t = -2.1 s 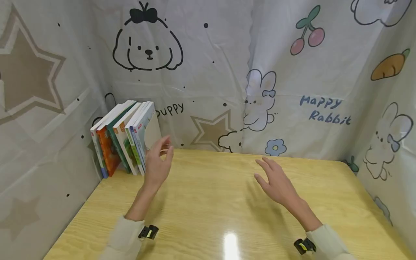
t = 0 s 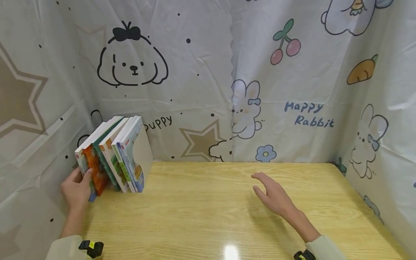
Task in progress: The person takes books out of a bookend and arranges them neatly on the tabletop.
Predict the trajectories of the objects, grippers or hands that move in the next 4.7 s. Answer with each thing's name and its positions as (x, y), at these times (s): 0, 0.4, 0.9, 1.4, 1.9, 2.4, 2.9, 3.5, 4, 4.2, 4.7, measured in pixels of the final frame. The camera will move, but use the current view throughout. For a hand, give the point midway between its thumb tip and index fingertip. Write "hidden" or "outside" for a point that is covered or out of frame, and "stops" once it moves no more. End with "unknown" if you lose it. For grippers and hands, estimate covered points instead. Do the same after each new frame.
blue illustrated fable book: (84, 162) (83, 163) (75, 159) (69, 144) (59, 131) (74, 128) (101, 122) hidden (159, 148) (164, 152) (187, 163)
left hand: (88, 165) (84, 166) (64, 169) (53, 154) (30, 145) unknown
right hand: (247, 179) (248, 179) (248, 179) (247, 179) (246, 180) (246, 179) (245, 178) (239, 176) (234, 176) (230, 175) (222, 174)

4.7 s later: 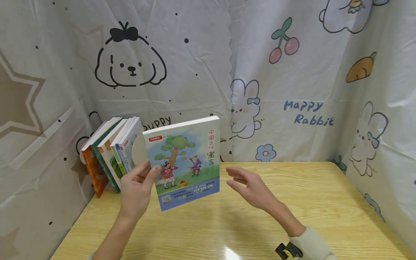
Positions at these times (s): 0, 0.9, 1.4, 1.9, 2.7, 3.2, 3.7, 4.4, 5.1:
blue illustrated fable book: (186, 164) (196, 170) (198, 169) (202, 166) (199, 171) (197, 175) (195, 179) (194, 182) (192, 186)
left hand: (156, 162) (169, 164) (168, 162) (175, 177) (176, 172) (174, 175) (175, 179) (173, 182) (172, 185)
right hand: (222, 174) (218, 177) (218, 176) (219, 175) (215, 177) (211, 181) (210, 184) (209, 189) (206, 191)

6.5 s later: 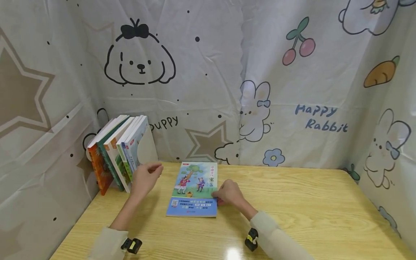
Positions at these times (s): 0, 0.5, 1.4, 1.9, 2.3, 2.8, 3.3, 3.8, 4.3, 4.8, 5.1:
orange workbook: (100, 165) (100, 165) (96, 159) (95, 159) (95, 159) (91, 157) (85, 145) (71, 133) (72, 120) (91, 119) (110, 117)
left hand: (159, 164) (108, 156) (96, 161) (98, 165) (95, 168) (86, 169) (73, 161) (56, 151) (49, 141) unknown
right hand: (210, 195) (212, 193) (214, 187) (217, 186) (218, 186) (220, 185) stops

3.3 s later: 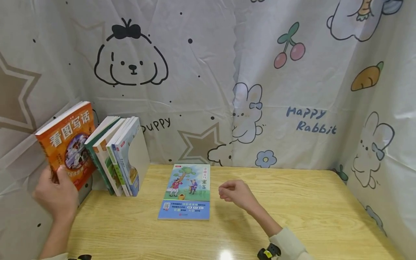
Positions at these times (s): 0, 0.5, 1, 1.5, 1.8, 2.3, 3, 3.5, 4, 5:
orange workbook: (72, 147) (56, 135) (55, 122) (75, 121) (93, 120) (132, 137) (182, 155) (203, 167) (208, 170) (218, 183)
left hand: (60, 163) (42, 153) (34, 143) unknown
right hand: (214, 187) (216, 186) (217, 187) (217, 186) (215, 186) (216, 176) (215, 172) (219, 173) (224, 177) (233, 187)

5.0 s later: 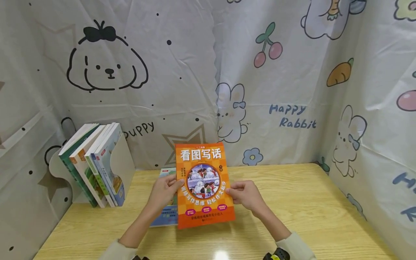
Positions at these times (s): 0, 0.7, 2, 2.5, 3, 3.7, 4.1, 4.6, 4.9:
orange workbook: (203, 185) (211, 189) (220, 193) stops
left hand: (181, 177) (187, 184) (194, 189) (199, 189) (198, 188) (182, 175) (151, 168) (96, 161) (72, 162)
right hand: (221, 188) (227, 192) (234, 196) (235, 196) (236, 195) stops

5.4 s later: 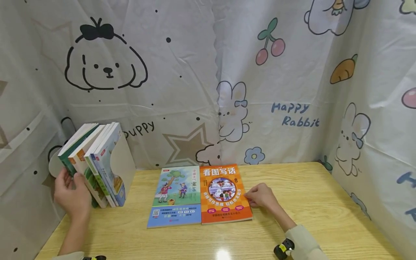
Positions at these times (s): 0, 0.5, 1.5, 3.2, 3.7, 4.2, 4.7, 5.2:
green workbook: (72, 160) (76, 166) (65, 164) (37, 136) (58, 137) hidden (135, 170) (188, 177)
left hand: (72, 168) (81, 176) (65, 180) outside (16, 159) (69, 164) (116, 175) (159, 181)
right hand: (239, 194) (239, 194) (241, 192) (233, 183) (233, 184) (231, 182) (228, 177) (223, 177)

